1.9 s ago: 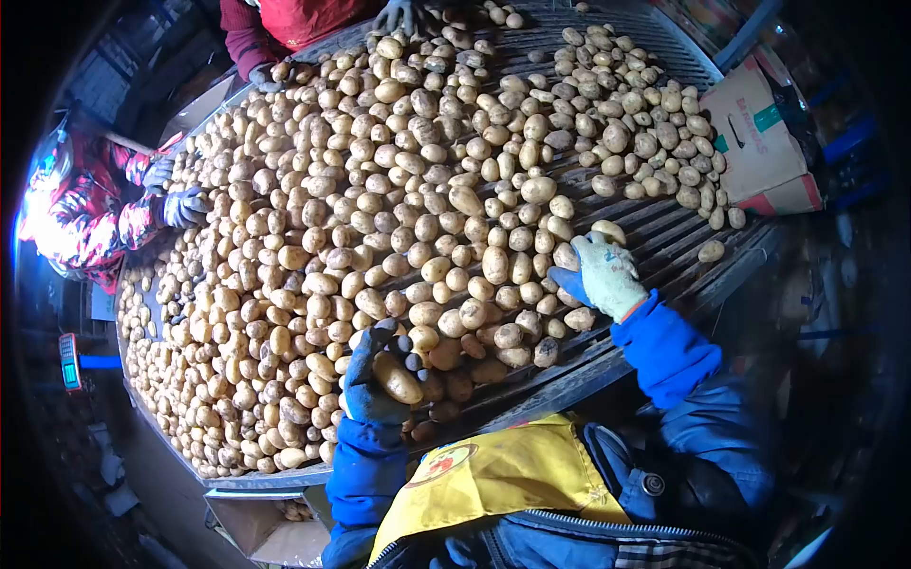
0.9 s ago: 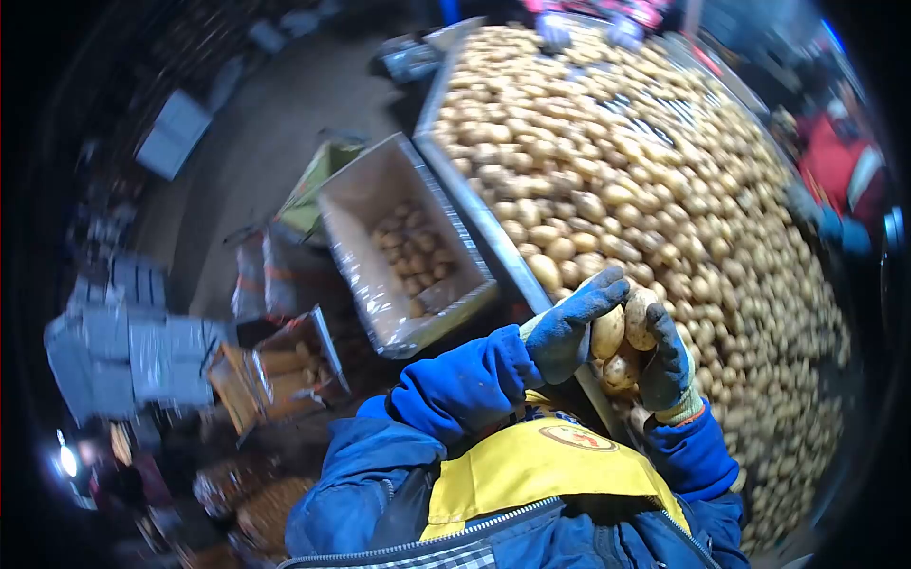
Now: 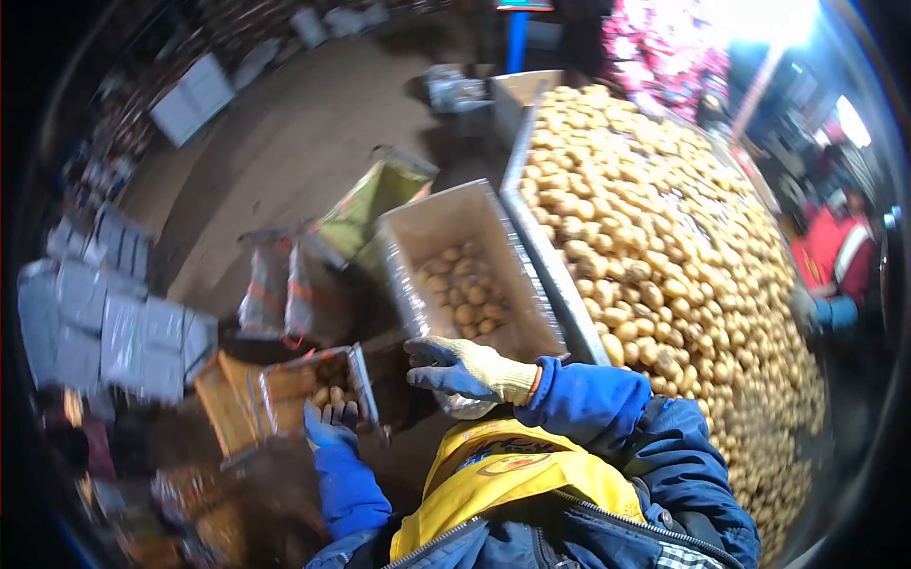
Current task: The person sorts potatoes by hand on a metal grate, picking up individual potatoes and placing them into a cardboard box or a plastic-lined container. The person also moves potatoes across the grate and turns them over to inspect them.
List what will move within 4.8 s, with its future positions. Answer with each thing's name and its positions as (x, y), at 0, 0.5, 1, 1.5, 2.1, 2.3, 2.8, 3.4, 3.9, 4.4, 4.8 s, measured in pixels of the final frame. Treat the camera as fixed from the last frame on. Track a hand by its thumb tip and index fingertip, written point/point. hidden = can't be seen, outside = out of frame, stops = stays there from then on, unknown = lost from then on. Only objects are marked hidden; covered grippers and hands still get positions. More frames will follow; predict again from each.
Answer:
left hand: (306, 396)/(324, 388) (631, 328)/(626, 304) (664, 400)/(687, 363) (660, 310)/(670, 266) (669, 221)/(671, 206) (685, 259)/(689, 238) (646, 421)/(677, 407) (663, 265)/(683, 244) (667, 239)/(676, 212) (681, 506)/(684, 516) (687, 438)/(695, 445)
right hand: (412, 379)/(411, 348) (671, 446)/(681, 436) (691, 446)/(715, 415) (686, 304)/(678, 286) (711, 245)/(715, 224) (739, 316)/(756, 293) (672, 449)/(674, 425) (695, 278)/(686, 259) (766, 411)/(778, 406) (725, 509)/(726, 527) (738, 406)/(754, 412)

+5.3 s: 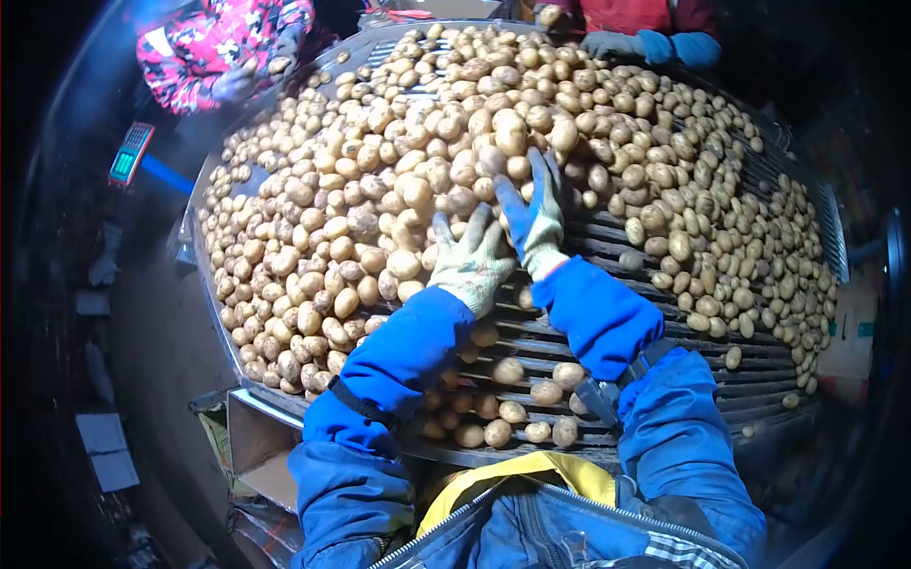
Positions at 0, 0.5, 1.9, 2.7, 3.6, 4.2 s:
left hand: (492, 279)/(513, 258) (402, 202)/(393, 169) (374, 348)/(334, 302) (336, 244)/(326, 216) (553, 296)/(567, 247) (589, 250)/(581, 219)
right hand: (495, 182)/(533, 153) (481, 252)/(490, 178) (402, 290)/(365, 242) (612, 217)/(629, 181) (639, 198)/(651, 173) (707, 240)/(714, 223)

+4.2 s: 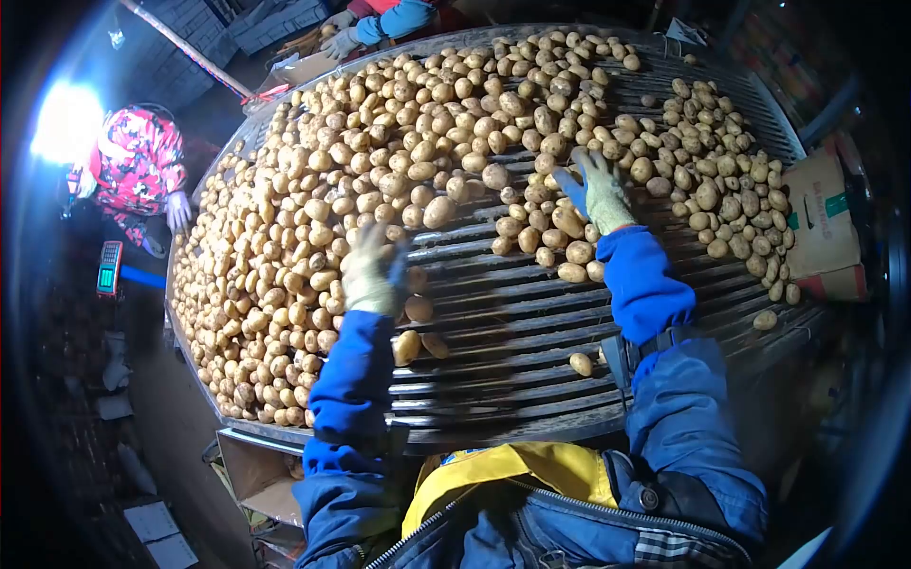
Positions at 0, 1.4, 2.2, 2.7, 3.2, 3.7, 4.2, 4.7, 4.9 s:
handful of small potatoes: hidden hidden hidden hidden hidden hidden (373, 386) (382, 418) (382, 421)
oblong yellow potato: hidden (535, 334) (534, 333) (534, 333) (534, 333) (534, 333) (534, 333) (529, 333) (497, 328)
left hand: (398, 247)/(380, 225) (454, 338)/(455, 316) (439, 292)/(431, 276) (434, 301)/(429, 285) (422, 321)/(418, 308) (374, 336)/(387, 320) (337, 357)/(359, 367) (356, 382)/(376, 406) (358, 383)/(378, 405)
right hand: (541, 186)/(554, 165) (531, 314)/(528, 302) (458, 232)/(462, 202) (448, 221)/(458, 197) (449, 225)/(455, 193) (454, 220)/(456, 206) (561, 306)/(566, 263) (567, 374)/(574, 328) (542, 367)/(548, 332)

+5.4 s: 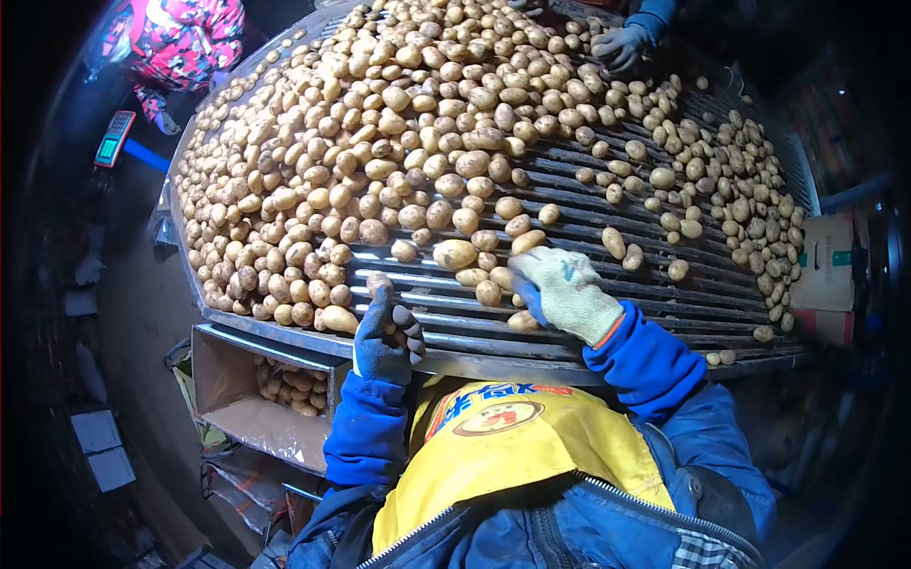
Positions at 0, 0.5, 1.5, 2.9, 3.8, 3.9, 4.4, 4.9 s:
handful of small potatoes: (394, 333) (418, 310) (379, 316) hidden hidden hidden hidden hidden
left hand: (376, 286)/(396, 317) (404, 278)/(438, 284) (346, 296)/(387, 275) (183, 397)/(191, 373) (469, 262)/(472, 237) (456, 232)/(449, 217) (583, 255)/(588, 235) (616, 234)/(623, 246)
right hand: (516, 287)/(513, 265) (479, 273)/(470, 253) (414, 239)/(417, 239) (425, 261)/(418, 237) (629, 229)/(640, 208) (676, 218)/(692, 207) (652, 225)/(661, 206) (664, 238)/(670, 238)

